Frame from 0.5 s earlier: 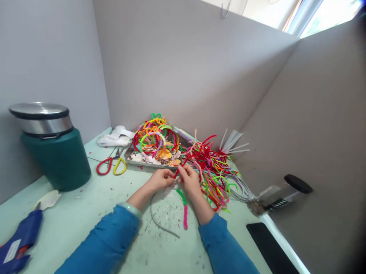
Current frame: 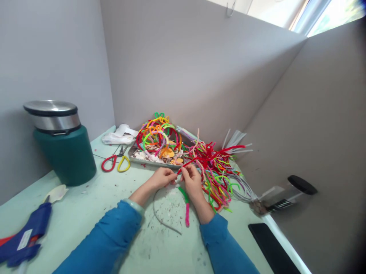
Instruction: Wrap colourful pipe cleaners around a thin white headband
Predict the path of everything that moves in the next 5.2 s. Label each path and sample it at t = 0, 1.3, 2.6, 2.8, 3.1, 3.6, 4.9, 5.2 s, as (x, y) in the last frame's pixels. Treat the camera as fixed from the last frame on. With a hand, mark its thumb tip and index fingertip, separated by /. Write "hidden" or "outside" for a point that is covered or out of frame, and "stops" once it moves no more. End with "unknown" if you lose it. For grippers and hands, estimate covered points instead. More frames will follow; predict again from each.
red pipe cleaner: (209, 155) (189, 160) (183, 185) (181, 197) (176, 204) (156, 200) (184, 176) (190, 170)
left hand: (179, 175)/(175, 182) (178, 172)/(177, 179) (181, 176)/(179, 185) (177, 168)/(176, 175) (175, 169)/(174, 172) (177, 173)/(175, 176) (176, 180)/(177, 186) (176, 174)/(173, 179)
right hand: (183, 168)/(183, 170) (184, 168)/(182, 171) (183, 167)/(181, 172) (175, 174)/(174, 182) (167, 183)/(171, 192) (182, 167)/(181, 170) (213, 161)/(211, 168) (220, 161)/(218, 166)

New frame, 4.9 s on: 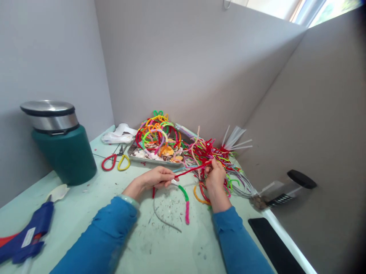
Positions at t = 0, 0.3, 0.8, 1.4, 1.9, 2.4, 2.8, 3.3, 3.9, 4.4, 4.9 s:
red pipe cleaner: (184, 173) (190, 167) (195, 168) (193, 161) (191, 150) (188, 152) (188, 153) (189, 156) stops
left hand: (176, 178)/(177, 183) (176, 171)/(173, 176) (174, 173)/(173, 178) (166, 163)/(169, 165) (175, 183)/(174, 182) (174, 178)/(175, 177) (178, 179)/(176, 182) stops
right hand: (213, 158)/(211, 164) (219, 157)/(218, 162) (225, 160)/(226, 163) (224, 159)/(225, 161) (193, 166)/(194, 164) (180, 173)/(183, 174) (180, 171)/(182, 173) (178, 172)/(182, 175) (178, 173)/(182, 177) (181, 168)/(184, 175) (181, 168)/(184, 175)

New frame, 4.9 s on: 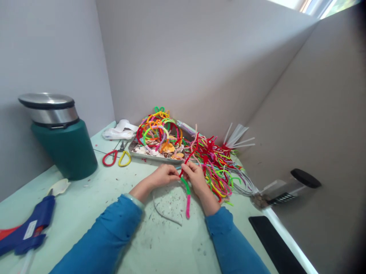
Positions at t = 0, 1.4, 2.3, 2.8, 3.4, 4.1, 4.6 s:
thin headband with pink, green and white wrapping: (179, 177) (181, 169) (180, 169) (178, 172) stops
red pipe cleaner: (190, 155) (188, 157) (187, 157) (186, 159) (185, 160) (176, 173) (176, 173)
left hand: (180, 178)/(178, 180) (182, 169)/(181, 170) (181, 169)/(180, 169) (180, 170)/(176, 173) stops

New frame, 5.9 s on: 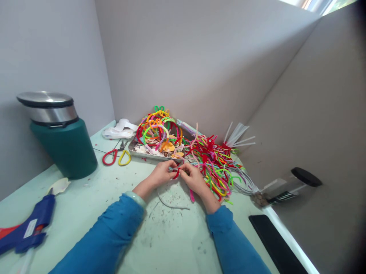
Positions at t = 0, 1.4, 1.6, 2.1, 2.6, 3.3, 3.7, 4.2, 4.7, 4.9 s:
thin headband with pink, green and white wrapping: (176, 170) (178, 172) (177, 173) (180, 177) (177, 181) (176, 184) (177, 184) (176, 180) (179, 177) (182, 177)
red pipe cleaner: (176, 176) (158, 155) (160, 151) (162, 154) (162, 155) (160, 157) (162, 157) (163, 157) (169, 154) (168, 152)
left hand: (176, 172)/(177, 170) (179, 170)/(178, 170) (179, 169)/(177, 174) (182, 176)/(178, 182) (179, 176)/(177, 182) (181, 177)/(176, 182) (180, 178)/(176, 183) (179, 177)/(175, 181) (178, 175)/(182, 171) (179, 179)/(187, 175)
right hand: (181, 171)/(179, 172) (180, 172)/(179, 173) (181, 171)/(179, 173) (189, 172)/(186, 174) (180, 178)/(181, 189) (180, 180)/(180, 190) (179, 182)/(177, 190) (179, 181)/(176, 188) (185, 174)/(184, 180) (185, 174)/(186, 181)

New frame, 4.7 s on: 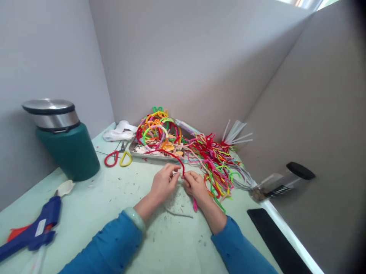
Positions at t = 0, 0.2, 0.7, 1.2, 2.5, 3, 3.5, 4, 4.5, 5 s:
red pipe cleaner: (169, 154) (167, 152) (166, 155) (162, 153) (150, 180) (150, 182) (145, 192) (145, 190) (166, 188) (159, 161)
left hand: (178, 173)/(181, 170) (179, 177)/(187, 173) (177, 175)/(184, 173) (180, 175)/(183, 176) (180, 175)/(182, 176) (178, 178)/(182, 174) (178, 180)/(181, 175) (179, 176)/(177, 180) (178, 170)/(174, 177) (178, 171)/(178, 173)

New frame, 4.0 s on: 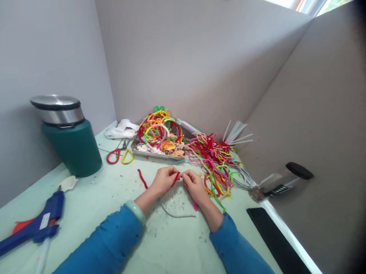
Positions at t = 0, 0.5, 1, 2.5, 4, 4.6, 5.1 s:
red pipe cleaner: (146, 187) (168, 186) (161, 159) (165, 162) (146, 187) (170, 187) (163, 161)
left hand: (180, 174)/(178, 178) (180, 168)/(176, 175) (180, 169)/(179, 171) (179, 175)/(183, 176) (177, 179)/(180, 179) (179, 168)/(178, 170) (176, 163)/(176, 164)

